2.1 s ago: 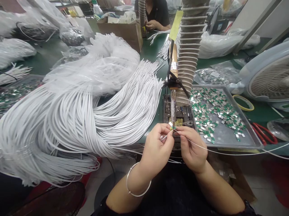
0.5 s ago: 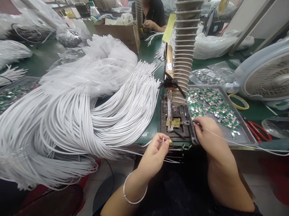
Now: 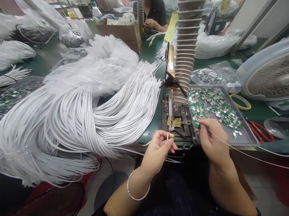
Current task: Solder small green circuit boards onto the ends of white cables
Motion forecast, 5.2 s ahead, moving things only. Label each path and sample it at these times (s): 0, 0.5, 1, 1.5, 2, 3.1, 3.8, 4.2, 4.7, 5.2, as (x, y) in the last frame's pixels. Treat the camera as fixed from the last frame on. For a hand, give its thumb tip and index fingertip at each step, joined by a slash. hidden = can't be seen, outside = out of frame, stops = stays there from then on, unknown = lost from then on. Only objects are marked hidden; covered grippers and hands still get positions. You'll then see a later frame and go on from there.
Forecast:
thin solder wire: (244, 154) (230, 157) (228, 153) (229, 155) (225, 172) (224, 162) (225, 159) (229, 161) (228, 160) (228, 147)
small green circuit board: (196, 124) (177, 135) (176, 136) (175, 136) (173, 132) (173, 128) (173, 129) (176, 134) (174, 135) (173, 130)
left hand: (175, 138)/(169, 138) (174, 136)/(170, 141) (176, 137)/(172, 142) (176, 137)/(172, 142) (171, 134)/(168, 137) (171, 130)/(168, 134) (171, 132)/(168, 135) (175, 137)/(172, 140) stops
right hand: (202, 126)/(196, 123) (181, 137)/(179, 137) (180, 137)/(178, 138) (180, 138)/(177, 139) (183, 144)/(178, 137) (179, 138)/(174, 133) (179, 140)/(174, 135) (186, 139)/(180, 134) (180, 138)/(175, 136) (182, 138)/(177, 136)

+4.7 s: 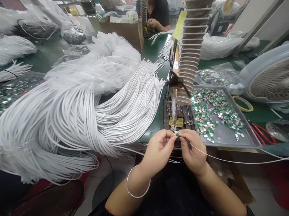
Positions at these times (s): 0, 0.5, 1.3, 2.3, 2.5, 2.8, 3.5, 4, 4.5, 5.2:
thin solder wire: (233, 162) (233, 148) (230, 151) (231, 149) (231, 148) (231, 149) (231, 150) (232, 145) (230, 147) (232, 145)
small green circuit board: (177, 135) (176, 130) (173, 125) (173, 126) (173, 125) (173, 124) (173, 128) stops
left hand: (176, 137)/(177, 139) (177, 136)/(174, 138) (173, 130)/(172, 133) (173, 132)/(172, 134) (173, 130)/(172, 132) (173, 130)/(172, 133) (174, 133)/(173, 136) (173, 132)/(175, 135) (173, 129)/(174, 132) (173, 130)/(173, 133)
right hand: (183, 139)/(178, 136) (184, 138)/(180, 136) (182, 135)/(177, 132) (181, 135)/(176, 133) (180, 134)/(176, 131) (180, 134)/(176, 131) (182, 135)/(177, 133) (182, 136)/(179, 134) (180, 133)/(176, 131) (181, 135)/(177, 133)

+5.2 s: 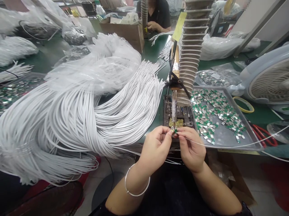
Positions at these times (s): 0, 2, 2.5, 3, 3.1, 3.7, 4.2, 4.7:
thin solder wire: (233, 148) hidden hidden (249, 162) (251, 166) (251, 165) (255, 169) (254, 168)
left hand: (173, 131)/(173, 135) (155, 127)/(153, 125) (156, 133)/(156, 129) (160, 127)/(160, 124) (159, 126)/(161, 125) (157, 120)/(157, 121) (150, 117)/(152, 113) (157, 119)/(158, 120)

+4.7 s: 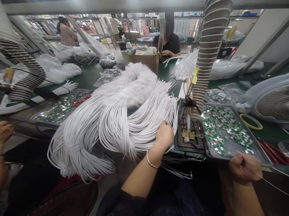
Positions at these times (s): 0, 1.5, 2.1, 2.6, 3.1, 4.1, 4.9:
thin solder wire: (263, 179) (267, 181) (269, 181) (269, 177) (285, 176) (273, 178) (259, 173)
white cable: hidden hidden hidden (156, 138) (158, 128) (158, 152) (158, 152)
left hand: (172, 129)/(172, 130) (170, 133)/(172, 131) (173, 135)/(172, 134) (171, 133)/(172, 134) (162, 132)/(160, 131) (191, 147)/(189, 151) (191, 144)/(190, 147)
right hand: (241, 156)/(236, 153) (238, 155)/(236, 153) (238, 154)/(235, 153) (235, 154)/(233, 153) (233, 150)/(228, 146) (220, 141)/(217, 140) (213, 144)/(209, 142)

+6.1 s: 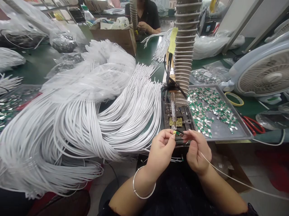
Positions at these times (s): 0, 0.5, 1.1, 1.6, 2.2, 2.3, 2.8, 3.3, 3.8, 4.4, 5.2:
thin solder wire: (235, 179) (232, 159) (230, 157) (230, 157) (229, 157) (230, 157) (234, 149) (234, 141) (232, 140) (231, 140) (229, 153)
left hand: (176, 135)/(174, 141) (175, 133)/(173, 139) (175, 130)/(172, 136) (175, 129)/(173, 136) (174, 131)/(173, 137) (175, 132)/(173, 138) (176, 136)/(176, 138) (173, 130)/(173, 133) (174, 128)/(174, 131) (173, 130)/(173, 134) (175, 130)/(172, 135)
right hand: (192, 142)/(188, 132) (184, 141)/(179, 137) (182, 136)/(177, 133) (182, 136)/(177, 132) (182, 138)/(178, 133) (184, 138)/(179, 134) (182, 137)/(178, 136) (179, 133)/(176, 132) (178, 131)/(176, 129) (178, 133)/(175, 133) (185, 139)/(180, 135)

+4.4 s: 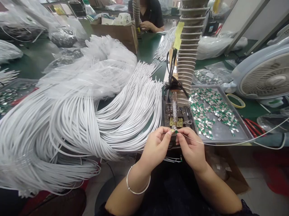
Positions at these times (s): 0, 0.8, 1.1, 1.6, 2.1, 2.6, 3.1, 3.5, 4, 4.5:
thin solder wire: (235, 143) (233, 157) (234, 155) (233, 156) (233, 157) (234, 155) (232, 156) (233, 154) (241, 139) (235, 159)
small green circuit board: (175, 131) (177, 132) (177, 130) (177, 129) (177, 130) (177, 129) (178, 129) (178, 131) (179, 135) (179, 138)
left hand: (174, 131)/(174, 135) (176, 131)/(172, 136) (176, 129)/(172, 134) (175, 128)/(172, 133) (175, 130)/(172, 135) (177, 129)/(173, 134) (177, 129)/(173, 134) (178, 130)/(173, 135) (178, 137)/(177, 139) (178, 140)/(177, 145)
right hand: (179, 134)/(176, 133) (186, 141)/(181, 136) (184, 139)/(179, 136) (184, 138)/(179, 133) (185, 139)/(180, 135) (185, 138)/(179, 134) (185, 138)/(179, 134) (186, 140)/(180, 136) (181, 138)/(178, 138) (183, 139)/(177, 136)

